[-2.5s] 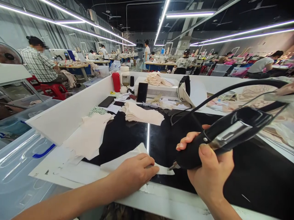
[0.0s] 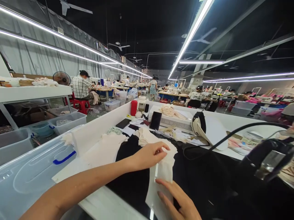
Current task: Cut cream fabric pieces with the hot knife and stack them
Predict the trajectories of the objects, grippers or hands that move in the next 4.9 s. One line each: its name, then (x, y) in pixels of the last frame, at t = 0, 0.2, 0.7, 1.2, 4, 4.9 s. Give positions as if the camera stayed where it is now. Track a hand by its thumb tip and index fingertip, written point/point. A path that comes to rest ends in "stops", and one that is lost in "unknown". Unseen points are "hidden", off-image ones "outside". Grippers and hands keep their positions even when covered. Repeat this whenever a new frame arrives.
cream fabric piece: (160, 180) (163, 152) (158, 142) (155, 143) (157, 143) (157, 143)
cream fabric piece: (105, 150) (105, 150) (105, 150) (105, 150) (130, 186) (152, 182)
left hand: (164, 154)/(168, 152) (158, 133)/(162, 131) (150, 129)/(152, 129) (141, 132)/(139, 129) (144, 166)/(142, 171) (152, 202)/(152, 193)
right hand: (160, 189)/(154, 182) (168, 163)/(164, 161) (172, 140)/(170, 140) (167, 147)/(167, 145) (135, 198)/(144, 209) (185, 177)/(169, 167)

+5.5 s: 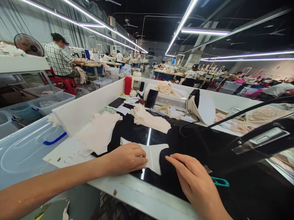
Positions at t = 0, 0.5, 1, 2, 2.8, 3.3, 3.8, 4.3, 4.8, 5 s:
black hot knife: (255, 145) (248, 139) (237, 138) (223, 146) (216, 147) (216, 145) (214, 145) (212, 144) stops
left hand: (147, 167)/(146, 164) (155, 172)/(155, 170) (156, 171)/(152, 175) (159, 172)/(155, 172) (158, 168)/(155, 168) (156, 167)/(156, 169) (156, 174)/(158, 172) stops
right hand: (182, 166)/(167, 158) (221, 144)/(245, 127) (207, 138)/(215, 130) (192, 147)/(199, 137) (186, 145)/(194, 138) (186, 145)/(195, 137) (186, 145)/(196, 137) (187, 146)/(197, 137) (187, 145)/(196, 136) (189, 143)/(198, 135)

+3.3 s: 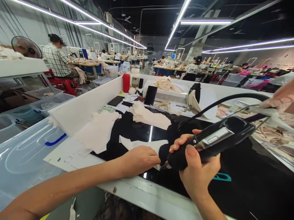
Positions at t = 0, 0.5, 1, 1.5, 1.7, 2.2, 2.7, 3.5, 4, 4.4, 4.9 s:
black hot knife: (212, 141) (210, 140) (208, 139) (206, 139) (208, 137) (205, 138) (203, 137) (205, 140) (238, 132) (227, 132) (228, 132)
cream fabric piece: (145, 147) (144, 147) (143, 147) (143, 147) (143, 147) (143, 147) (143, 147) (143, 148) (142, 160) (136, 161) (133, 160)
left hand: (156, 164)/(156, 166) (156, 171)/(158, 168) (156, 171)/(157, 167) (156, 171)/(157, 167) (156, 170)/(157, 168) (156, 170)/(157, 168) (156, 170)/(157, 168) (155, 170)/(159, 166) (154, 186)/(157, 183) (167, 173)/(170, 165) (163, 170)/(167, 163)
right hand: (183, 141)/(194, 133) (184, 141)/(194, 132) (185, 141)/(195, 132) (185, 141)/(194, 131) (186, 139)/(196, 130) (185, 139)/(194, 130) (182, 138)/(193, 130) (180, 141)/(191, 133) (209, 129)/(219, 125) (197, 131)/(207, 125) (194, 131)/(204, 129)

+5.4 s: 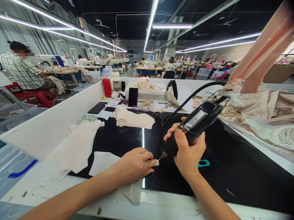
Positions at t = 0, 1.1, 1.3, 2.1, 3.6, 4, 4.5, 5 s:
black hot knife: (192, 127) (197, 131) (199, 133) (187, 131) (192, 132) (192, 134) (198, 131) (192, 136)
cream fabric piece: (122, 169) (125, 169) (125, 169) (126, 170) (127, 166) (126, 167) (125, 171) (125, 171)
left hand: (153, 171)/(156, 163) (149, 172)/(151, 167) (147, 174)/(149, 170) (148, 174)/(149, 173) (158, 176)/(157, 170) (154, 176)/(153, 173) (152, 177)/(154, 175) (150, 177)/(155, 174)
right hand: (173, 127)/(182, 121) (175, 133)/(184, 126) (176, 135)/(185, 126) (167, 132)/(176, 124) (172, 132)/(181, 126) (173, 132)/(182, 126) (176, 132)/(184, 125) (171, 138)/(180, 129)

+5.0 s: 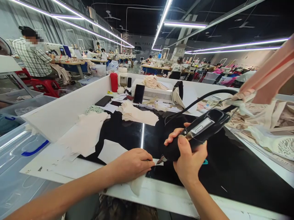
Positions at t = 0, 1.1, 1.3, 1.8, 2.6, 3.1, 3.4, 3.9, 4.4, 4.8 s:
black hot knife: (197, 133) (204, 136) (207, 138) (210, 145) (192, 133) (188, 132) (190, 134) (191, 136) (188, 134) (180, 131)
left hand: (151, 168)/(156, 167) (146, 167)/(151, 167) (143, 166)/(149, 168) (139, 169)/(148, 172) (143, 169)/(150, 171) (143, 172)/(150, 171) (139, 168)/(144, 168) (144, 181)/(144, 171) stops
right hand: (176, 133)/(185, 126) (181, 135)/(192, 129) (182, 137)/(195, 131) (183, 142)/(196, 136) (172, 132)/(181, 126) (166, 133)/(178, 126) (165, 134)/(178, 128) (165, 137)/(179, 131) (163, 134)/(176, 127) (159, 131)/(169, 127)

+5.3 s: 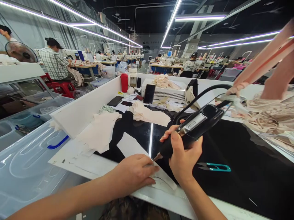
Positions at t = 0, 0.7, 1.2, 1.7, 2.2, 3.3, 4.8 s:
black hot knife: (192, 128) (224, 138) (215, 139) (215, 139) (215, 139) (205, 134) (203, 137)
cream fabric piece: (142, 157) (141, 153) (141, 156) (136, 158) (136, 156) (135, 156) (137, 160)
left hand: (155, 180)/(157, 170) (142, 156)/(147, 155) (140, 160)/(138, 163) (155, 176)/(158, 177) (154, 171)/(158, 170) (151, 170)/(158, 170) (152, 177)/(155, 171)
right hand: (170, 129)/(180, 128) (194, 137)/(203, 129) (186, 140)/(196, 131) (186, 141)/(196, 131) (185, 140)/(196, 131) (183, 133)/(193, 126) (179, 135)/(190, 127)

